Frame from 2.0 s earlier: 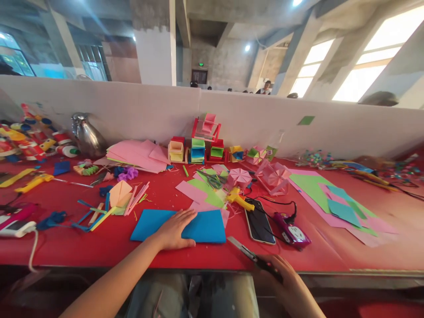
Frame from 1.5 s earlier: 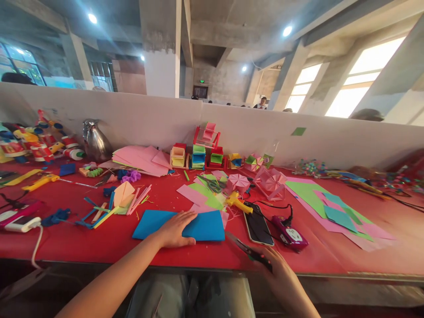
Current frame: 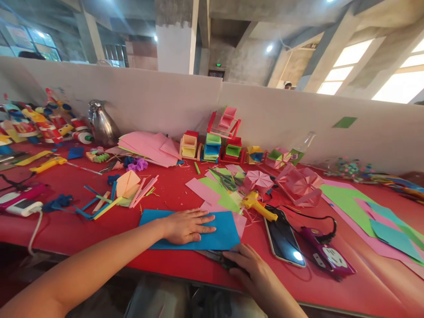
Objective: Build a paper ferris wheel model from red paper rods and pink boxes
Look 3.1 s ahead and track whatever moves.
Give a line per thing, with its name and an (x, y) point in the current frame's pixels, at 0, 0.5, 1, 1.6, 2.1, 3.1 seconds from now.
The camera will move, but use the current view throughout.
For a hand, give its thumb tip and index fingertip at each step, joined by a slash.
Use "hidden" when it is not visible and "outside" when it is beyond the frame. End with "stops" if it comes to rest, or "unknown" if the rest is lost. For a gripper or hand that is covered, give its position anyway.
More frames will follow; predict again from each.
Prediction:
utility knife: (220, 258) (195, 253) (191, 252) (171, 255) (205, 221) (228, 192)
blue paper (sheet / rod): (191, 230) (192, 229) (194, 229) (195, 230) (180, 232) (208, 225)
left hand: (202, 241)/(217, 230) (201, 238)/(215, 222) (188, 233)/(202, 221) (188, 233)/(201, 221) (187, 206)/(193, 193) (193, 225)/(191, 212)
right hand: (233, 266)/(220, 256) (206, 260)/(194, 252) (202, 259)/(190, 253) (178, 261)/(170, 253) (211, 227)/(205, 220) (234, 200)/(228, 197)

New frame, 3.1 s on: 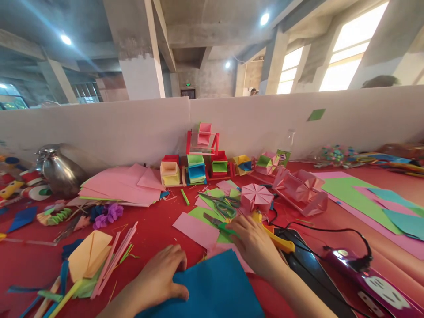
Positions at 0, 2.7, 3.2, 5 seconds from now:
blue paper (sheet / rod): (209, 290) outside (189, 317) (236, 295)
left hand: (188, 298)/(182, 275) outside outside outside

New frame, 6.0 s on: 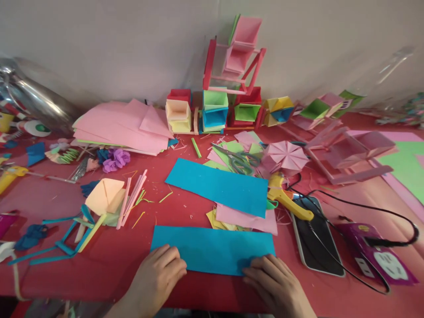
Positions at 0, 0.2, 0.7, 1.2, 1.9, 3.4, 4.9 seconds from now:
blue paper (sheet / rod): (213, 249) (212, 251) (212, 251) (209, 252) (216, 255) (208, 256) (207, 256)
left hand: (185, 264)/(183, 274) (180, 265)/(177, 276) (186, 268)/(208, 256) outside/(237, 273) (169, 265)/(168, 272) (169, 302)/(168, 271) (198, 273)/(206, 260)
right hand: (248, 277)/(244, 273) (252, 271)/(252, 276) (254, 265)/(261, 271) (264, 268)/(276, 274) (243, 292)/(233, 273) (263, 290)/(254, 269) (230, 278)/(219, 264)

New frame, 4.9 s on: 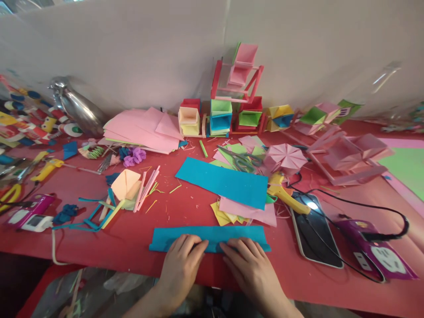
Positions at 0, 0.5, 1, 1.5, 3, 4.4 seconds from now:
blue paper (sheet / rod): (211, 238) (207, 240) (208, 247) (208, 244) (207, 249) (210, 248)
left hand: (202, 250)/(209, 242) (211, 294)/(207, 249) (171, 267)/(179, 253) (167, 247)/(173, 244) (180, 259)/(186, 252) (179, 280)/(179, 245)
right hand: (231, 255)/(221, 245) (216, 280)/(209, 252) (253, 267)/(246, 259) (248, 244)/(248, 250) (246, 260)/(239, 257) (257, 269)/(245, 249)

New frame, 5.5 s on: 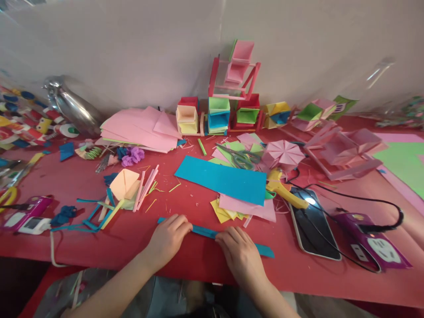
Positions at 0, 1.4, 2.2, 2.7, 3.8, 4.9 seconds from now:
blue paper (sheet / rod): (211, 234) (213, 234) (215, 235) (215, 235) (217, 235) (220, 235)
left hand: (188, 228)/(191, 232) (214, 281)/(220, 236) (216, 287)/(224, 239) (217, 282)/(223, 238) (224, 288)/(223, 235) (183, 226)/(186, 228)
right hand: (221, 236)/(218, 242) (259, 247)/(258, 250) (263, 250)/(261, 254) (260, 246)/(264, 253) (254, 269)/(235, 248) (213, 236)/(209, 233)

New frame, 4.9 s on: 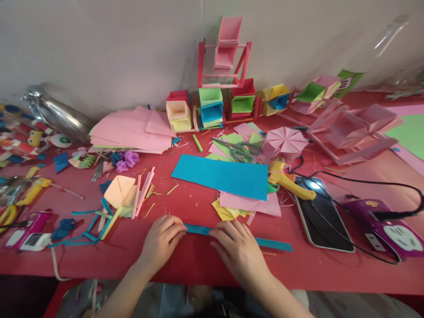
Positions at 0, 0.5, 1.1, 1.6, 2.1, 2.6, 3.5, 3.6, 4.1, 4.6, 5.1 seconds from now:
blue paper (sheet / rod): (222, 235) (222, 233) (225, 229) (225, 224) (226, 226) (213, 210) (214, 191) (215, 191) (213, 197) (210, 204) (211, 213)
left hand: (183, 229)/(186, 231) (180, 224)/(179, 229) (179, 220)/(178, 214) (168, 222)/(176, 202) (202, 265)/(194, 226) (209, 240)/(212, 229) (218, 180)/(225, 188) (217, 178)/(222, 188) (219, 180)/(223, 193) (221, 180)/(227, 190) (223, 182)/(228, 191)
right hand: (214, 237)/(210, 235) (205, 225)/(205, 229) (202, 225)/(199, 226) (200, 235)/(191, 226) (223, 240)/(209, 227) (246, 228)/(238, 226) (215, 175)/(219, 186) (214, 173)/(220, 184) (215, 167)/(222, 185) (217, 169)/(220, 180) (220, 168)/(223, 181)

